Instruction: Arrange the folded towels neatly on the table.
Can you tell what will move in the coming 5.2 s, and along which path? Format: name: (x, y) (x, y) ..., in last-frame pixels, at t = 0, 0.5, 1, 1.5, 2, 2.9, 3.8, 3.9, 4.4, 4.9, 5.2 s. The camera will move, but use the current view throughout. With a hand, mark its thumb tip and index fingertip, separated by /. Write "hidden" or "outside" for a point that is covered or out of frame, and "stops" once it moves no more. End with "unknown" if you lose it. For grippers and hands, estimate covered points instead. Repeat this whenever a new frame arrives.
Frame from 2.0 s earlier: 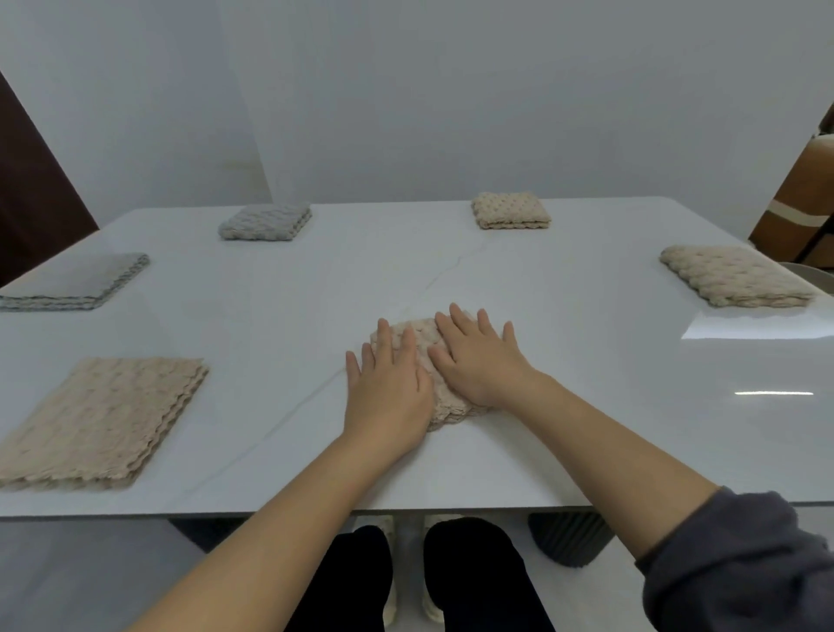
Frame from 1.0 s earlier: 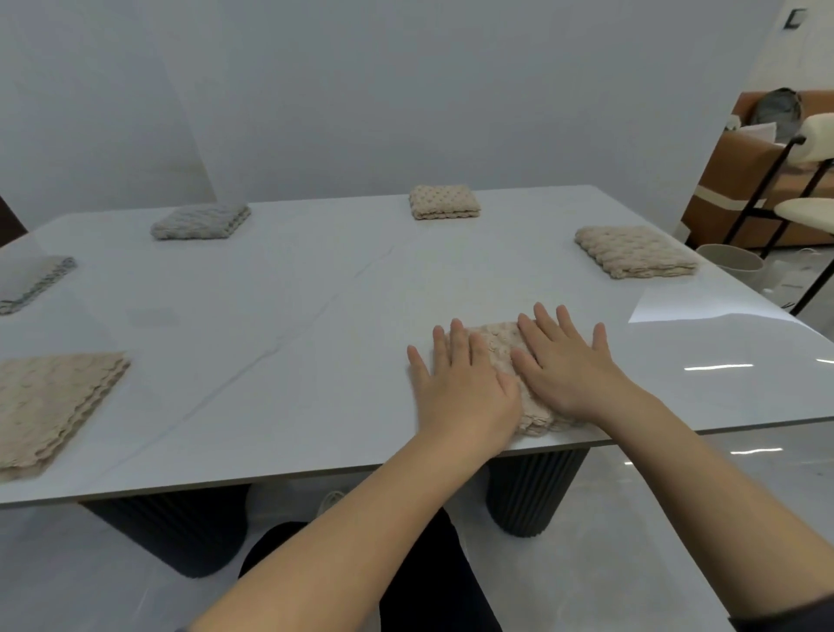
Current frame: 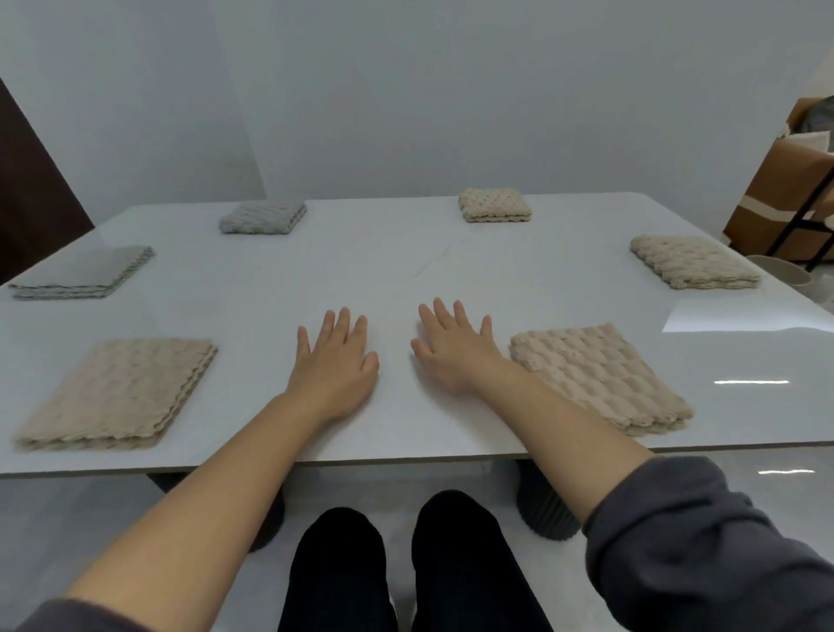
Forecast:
left hand: (368, 347)/(358, 312) (365, 341)/(357, 308) (364, 357)/(355, 328) (358, 357)/(356, 329) (198, 342)/(204, 317) (103, 378)/(132, 348) (168, 335)/(219, 318) (174, 347)/(222, 332) (161, 334)/(200, 308) (109, 393)/(146, 356) (133, 373)/(163, 341)
right hand: (418, 337)/(425, 302) (398, 333)/(408, 304) (400, 340)/(411, 315) (401, 341)/(413, 317) (280, 337)/(300, 319) (148, 379)/(188, 352) (83, 431)/(32, 426) (92, 432)/(43, 428) (89, 424)/(66, 402) (125, 395)/(162, 367) (191, 364)/(226, 341)

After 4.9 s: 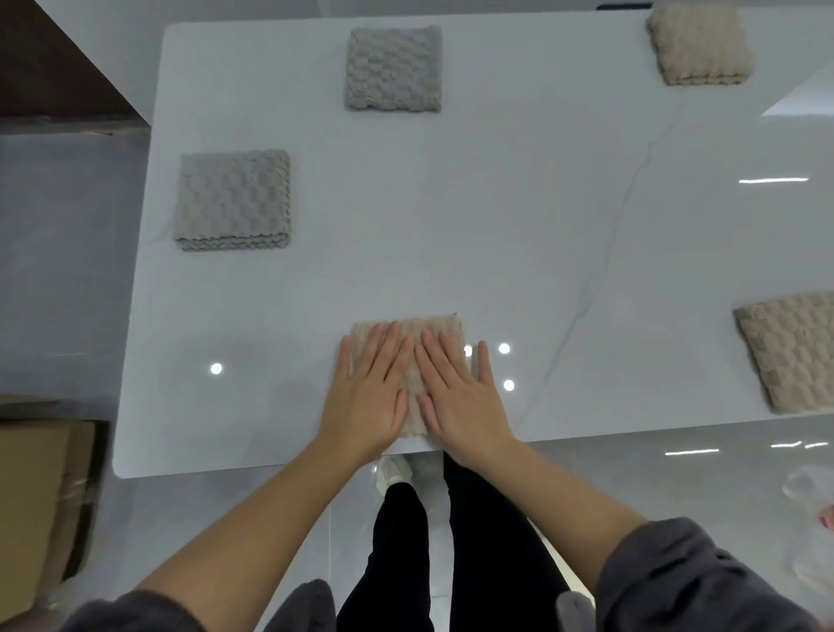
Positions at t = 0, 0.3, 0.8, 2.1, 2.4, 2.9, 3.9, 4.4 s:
left hand: (401, 385)/(400, 337) (433, 378)/(423, 329) (607, 349)/(588, 299) (777, 355)/(708, 319) (809, 355)/(767, 318) (797, 338)/(762, 301) outside (830, 389)/outside
right hand: (420, 389)/(420, 347) (481, 367)/(480, 324) (645, 325)/(635, 285) (810, 323)/(783, 281) outside (833, 348)/(813, 305) (818, 310)/(784, 278) (791, 326)/(748, 314)

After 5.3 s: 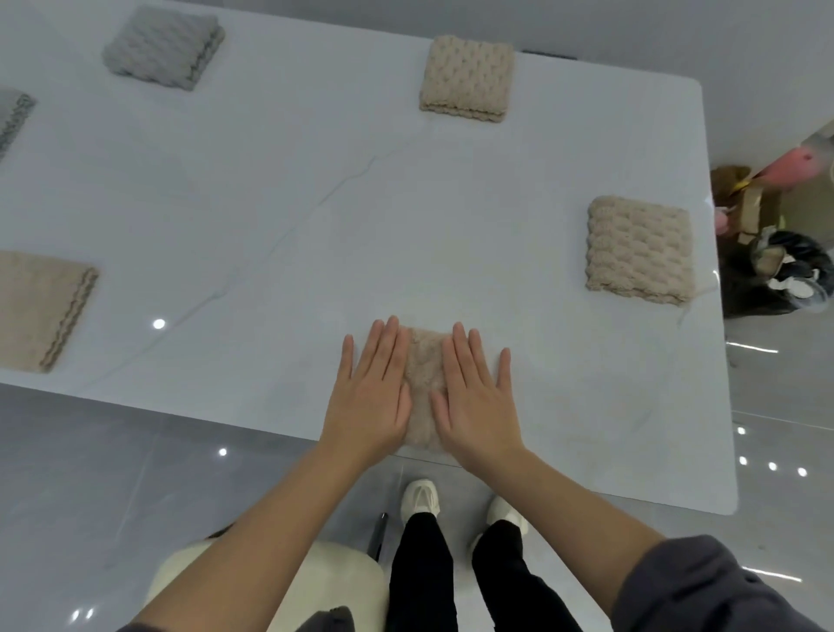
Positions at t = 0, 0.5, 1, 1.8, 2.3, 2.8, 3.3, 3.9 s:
left hand: (399, 379)/(397, 329) (504, 419)/(484, 366) (668, 383)/(626, 338) (642, 273)/(602, 250) (644, 268)/(604, 257) (641, 262)/(597, 256) (623, 230)/(604, 196) (631, 240)/(617, 208)
right hand: (437, 386)/(452, 338) (536, 384)/(529, 336) (687, 350)/(656, 307) (657, 220)/(624, 193) (652, 223)/(611, 208) (640, 234)/(599, 221) (685, 246)/(681, 199) (646, 262)/(641, 224)

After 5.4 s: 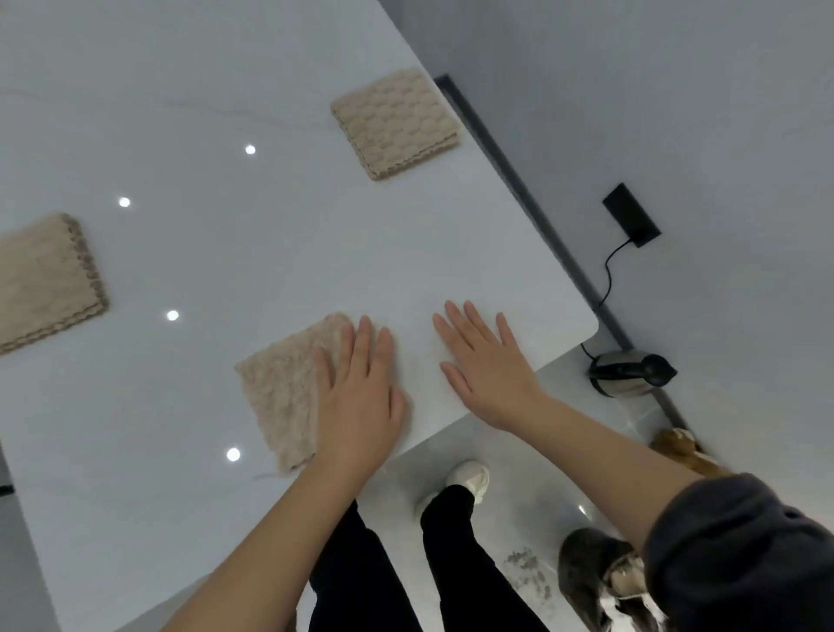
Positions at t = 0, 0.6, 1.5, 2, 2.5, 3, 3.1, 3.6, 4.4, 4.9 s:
left hand: (389, 382)/(379, 329) (488, 303)/(470, 260) (441, 203)/(425, 185) (447, 148)/(402, 155) (416, 135)/(375, 153) (414, 131)/(370, 154) (397, 127)/(354, 136) (382, 116)/(357, 95) (399, 127)/(363, 117) (405, 61)/(370, 57)
right hand: (446, 357)/(440, 313) (525, 296)/(508, 259) (471, 114)/(448, 94) (419, 91)/(379, 79) (391, 116)/(351, 122) (389, 91)/(348, 83) (409, 77)/(374, 57) (404, 120)/(392, 90) (407, 115)/(378, 97) (415, 30)/(387, 18)

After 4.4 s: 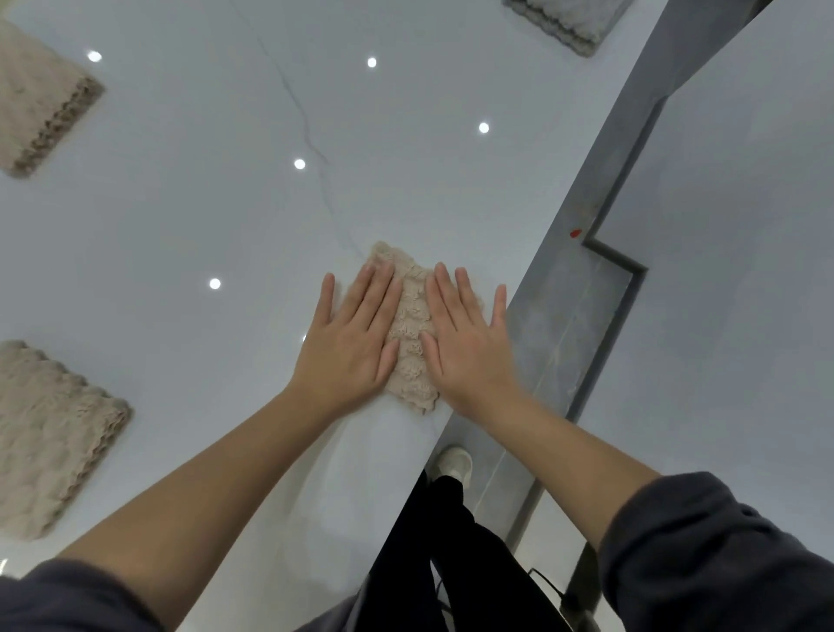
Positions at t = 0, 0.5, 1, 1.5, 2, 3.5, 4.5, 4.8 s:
left hand: (397, 332)/(392, 281) (474, 293)/(463, 248) (590, 187)/(570, 156) (606, 69)/(590, 30) outside outside outside (579, 1)/outside
right hand: (426, 328)/(435, 280) (528, 278)/(534, 233) (667, 144)/(661, 97) (647, 42)/(634, 1) outside outside outside outside

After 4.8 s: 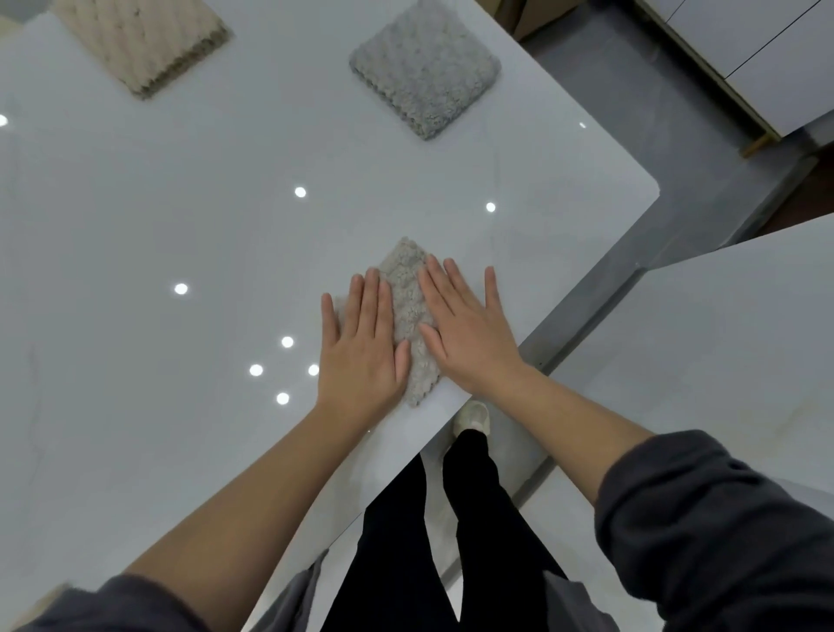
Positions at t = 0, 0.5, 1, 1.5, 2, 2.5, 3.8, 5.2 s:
left hand: (403, 334)/(378, 283) (453, 285)/(437, 230) (533, 188)/(495, 148) (543, 159)/(496, 137) (526, 134)/(479, 130) (508, 104)/(479, 109) (414, 79)/(366, 95) (443, 75)/(407, 106)
right hand: (423, 320)/(427, 270) (511, 238)/(499, 188) (579, 126)/(539, 97) (569, 85)/(523, 71) (542, 36)/(502, 56) outside/(437, 15) (458, 13)/(452, 45) (431, 66)/(391, 89)

